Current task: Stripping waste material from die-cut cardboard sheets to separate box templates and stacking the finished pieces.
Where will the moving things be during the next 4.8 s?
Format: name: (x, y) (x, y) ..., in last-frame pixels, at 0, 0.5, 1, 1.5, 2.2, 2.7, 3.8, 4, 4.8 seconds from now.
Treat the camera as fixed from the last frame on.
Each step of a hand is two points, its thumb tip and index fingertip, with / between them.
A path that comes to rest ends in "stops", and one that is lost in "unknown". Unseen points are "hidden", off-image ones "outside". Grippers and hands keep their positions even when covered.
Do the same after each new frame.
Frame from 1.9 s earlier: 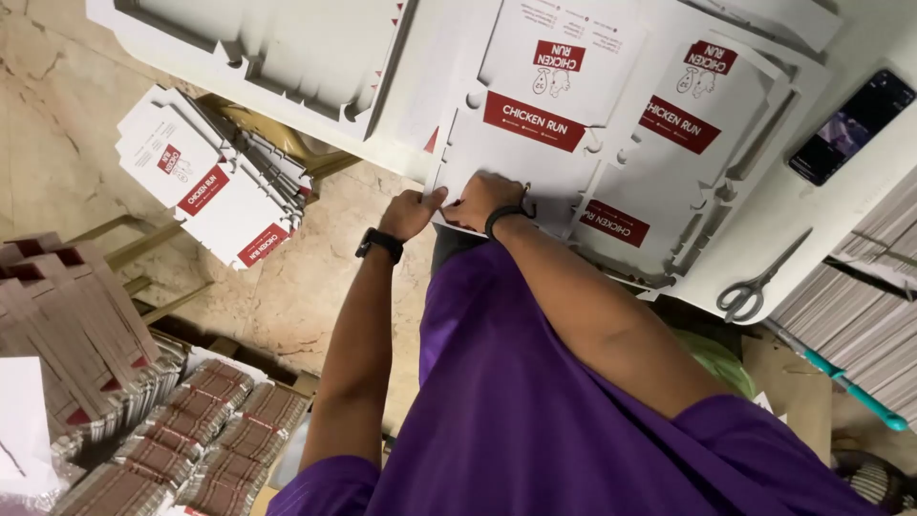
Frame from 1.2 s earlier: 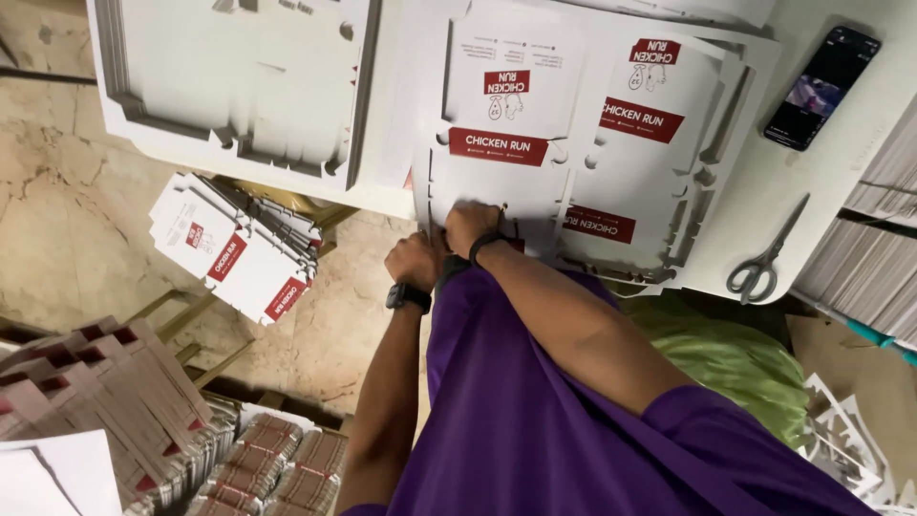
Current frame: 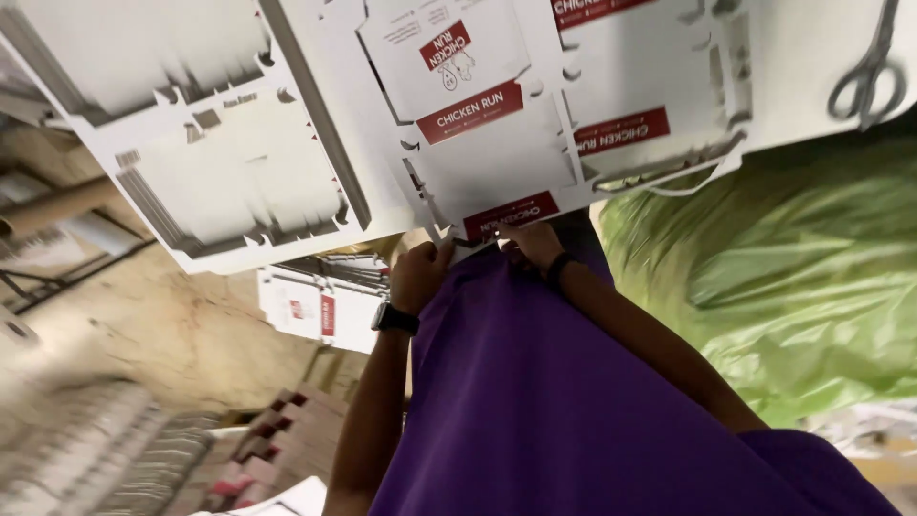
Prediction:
left hand: (456, 243)/(440, 267) (531, 219)/(563, 147) (538, 210)/(563, 141) (543, 212)/(558, 144) (555, 206)/(545, 120) (569, 202)/(534, 108) (542, 197)/(535, 111) (547, 204)/(537, 119) (437, 149)/(427, 114)
right hand: (492, 222)/(501, 237) (502, 224)/(495, 226) (534, 223)/(514, 227) (545, 231)/(528, 249) (600, 190)/(560, 206) (577, 180)/(560, 202) (577, 187)/(567, 227) (592, 198)/(582, 245) (613, 178)/(598, 219)

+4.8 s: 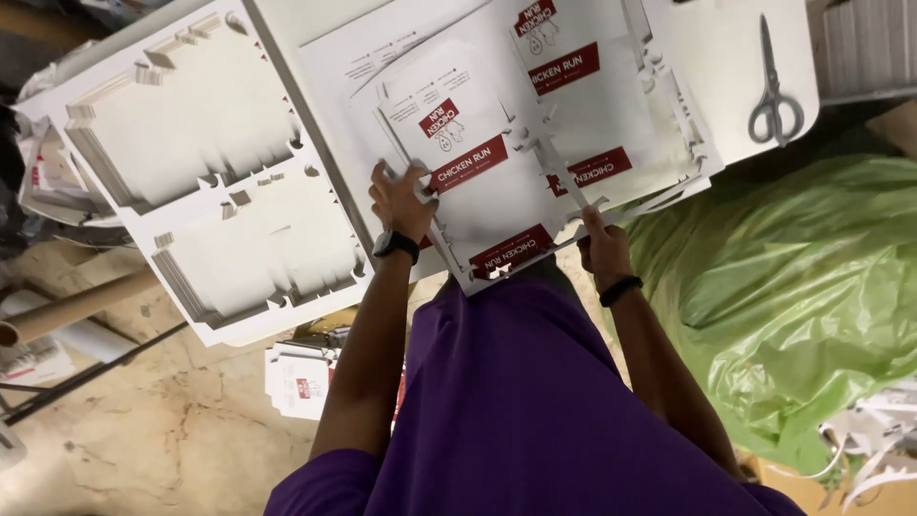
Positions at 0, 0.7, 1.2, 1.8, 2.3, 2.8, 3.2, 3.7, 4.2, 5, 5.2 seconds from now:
white die-cut cardboard waste frame: (530, 140) (522, 131) (534, 131) (529, 129) (537, 133) (541, 131) (530, 129) (573, 119) (566, 131) (559, 95) (557, 105)
left hand: (435, 203)/(424, 175) (431, 200)/(423, 174) (420, 211)/(413, 186) (418, 214)/(416, 176) (428, 207)/(425, 171) (425, 202)/(423, 167) (423, 203)/(420, 168) (521, 215)/(551, 137) (484, 215)/(486, 152) (447, 207)/(445, 128) (443, 209)/(443, 139)
right hand: (588, 206)/(582, 244) (586, 208)/(578, 250) (584, 243)/(601, 262) (654, 104)/(634, 59) (671, 79)/(656, 51) (675, 80)/(651, 50) (651, 111)/(634, 68) (657, 116)/(642, 75) (691, 104)/(659, 59) (689, 75)/(702, 22) (682, 85)/(685, 38)

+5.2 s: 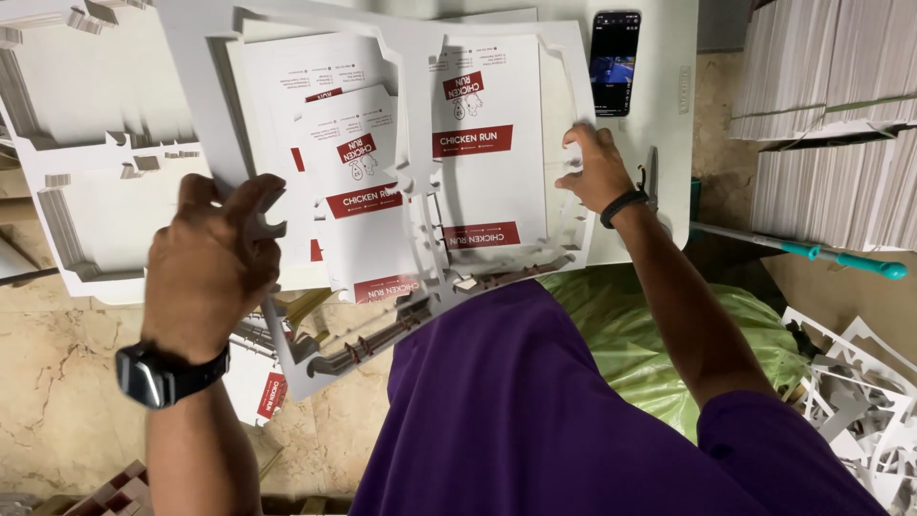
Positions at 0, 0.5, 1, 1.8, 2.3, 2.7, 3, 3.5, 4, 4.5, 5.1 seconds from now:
white die-cut cardboard waste frame: (420, 175) (420, 185) (419, 183) (424, 182) (422, 184) (437, 203) (436, 210) (436, 211) (415, 173) (263, 180) (110, 168)
left hand: (254, 242)/(275, 180) (285, 230)/(299, 194) (286, 223)/(300, 185) (269, 234)/(290, 180) (237, 244)/(254, 179) (281, 245)/(289, 208) (303, 254)/(306, 227) (307, 253)/(313, 231) (236, 257)/(240, 212) (49, 329)/(76, 284) (51, 363)/(26, 323)
right hand: (561, 185)/(568, 148) (557, 189)/(552, 157) (557, 172)/(546, 147) (563, 191)/(555, 165) (619, 171)/(591, 136) (588, 181)/(567, 149) (580, 190)/(561, 162) (579, 195)/(562, 165) (618, 149)/(597, 106) (473, 58)/(419, 38) outside

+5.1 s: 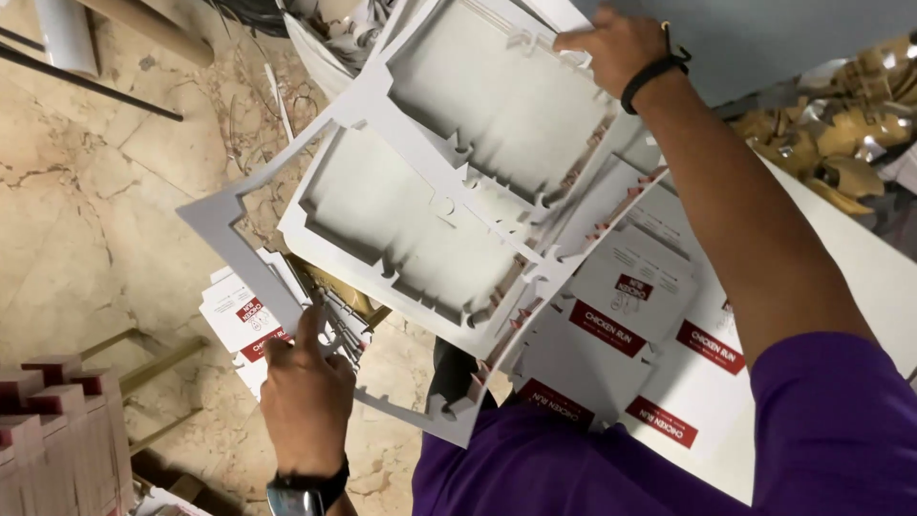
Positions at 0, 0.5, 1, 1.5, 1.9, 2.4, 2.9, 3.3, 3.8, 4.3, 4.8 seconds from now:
white die-cut cardboard waste frame: (461, 193) (431, 158) (438, 162) (447, 157) (448, 159) (447, 156) stops
left hand: (318, 365)/(316, 304) (339, 325)/(326, 286) (352, 313)/(337, 279) (384, 288)/(363, 262) (396, 284)/(376, 262) (397, 274)/(374, 261) (383, 268)/(349, 248) (425, 336)/(383, 319) (366, 398)/(342, 388) (480, 304)/(468, 287) (463, 299)/(454, 293)
right hand: (604, 48)/(558, 38) (545, 31)/(511, 27) (547, 33)/(504, 31) (553, 34)/(507, 30) (557, 35)/(506, 33) (648, 269)/(663, 243) (704, 465)/(722, 451) (767, 436)/(787, 421) (818, 349)/(841, 343) (709, 481)/(722, 473) (628, 512)/(637, 506)

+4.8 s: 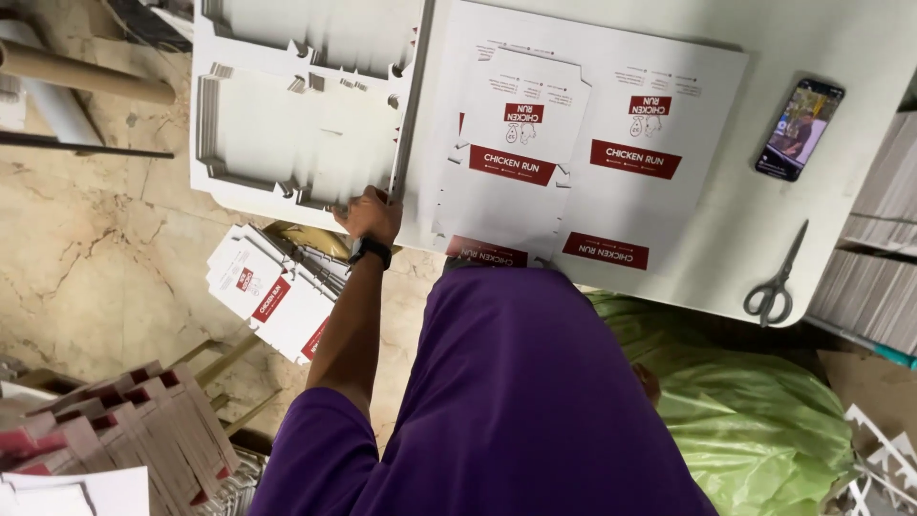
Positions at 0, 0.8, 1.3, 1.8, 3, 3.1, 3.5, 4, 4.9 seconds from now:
left hand: (394, 206)/(386, 204) (408, 201)/(389, 205) (389, 211)/(384, 208) (389, 206)/(384, 207) (377, 198)/(371, 198) (376, 199)/(370, 197) (391, 209)/(385, 208) (394, 207)/(370, 202) (362, 221)/(359, 193)
right hand: (643, 367)/(655, 361) (642, 341)/(647, 340) (633, 343)/(634, 343) (640, 339)/(640, 339) (623, 335)/(629, 337) stops

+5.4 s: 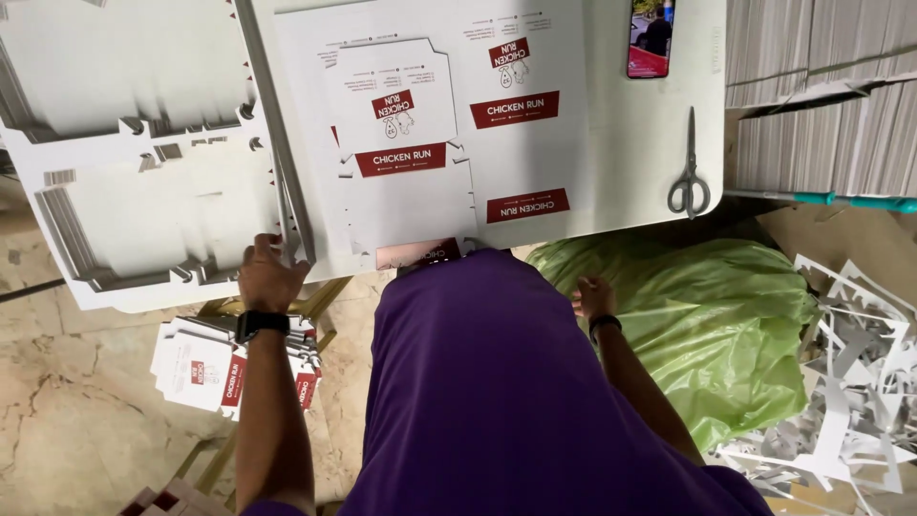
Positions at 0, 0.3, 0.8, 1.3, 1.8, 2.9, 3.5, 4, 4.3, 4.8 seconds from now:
left hand: (302, 269)/(280, 245) (307, 263)/(279, 242) (307, 263)/(266, 228) (306, 263)/(271, 233) (305, 259)/(271, 229) (307, 257)/(291, 252) (232, 288)/(205, 298) (244, 276)/(239, 293) (227, 280)/(237, 283) (224, 278)/(231, 283)

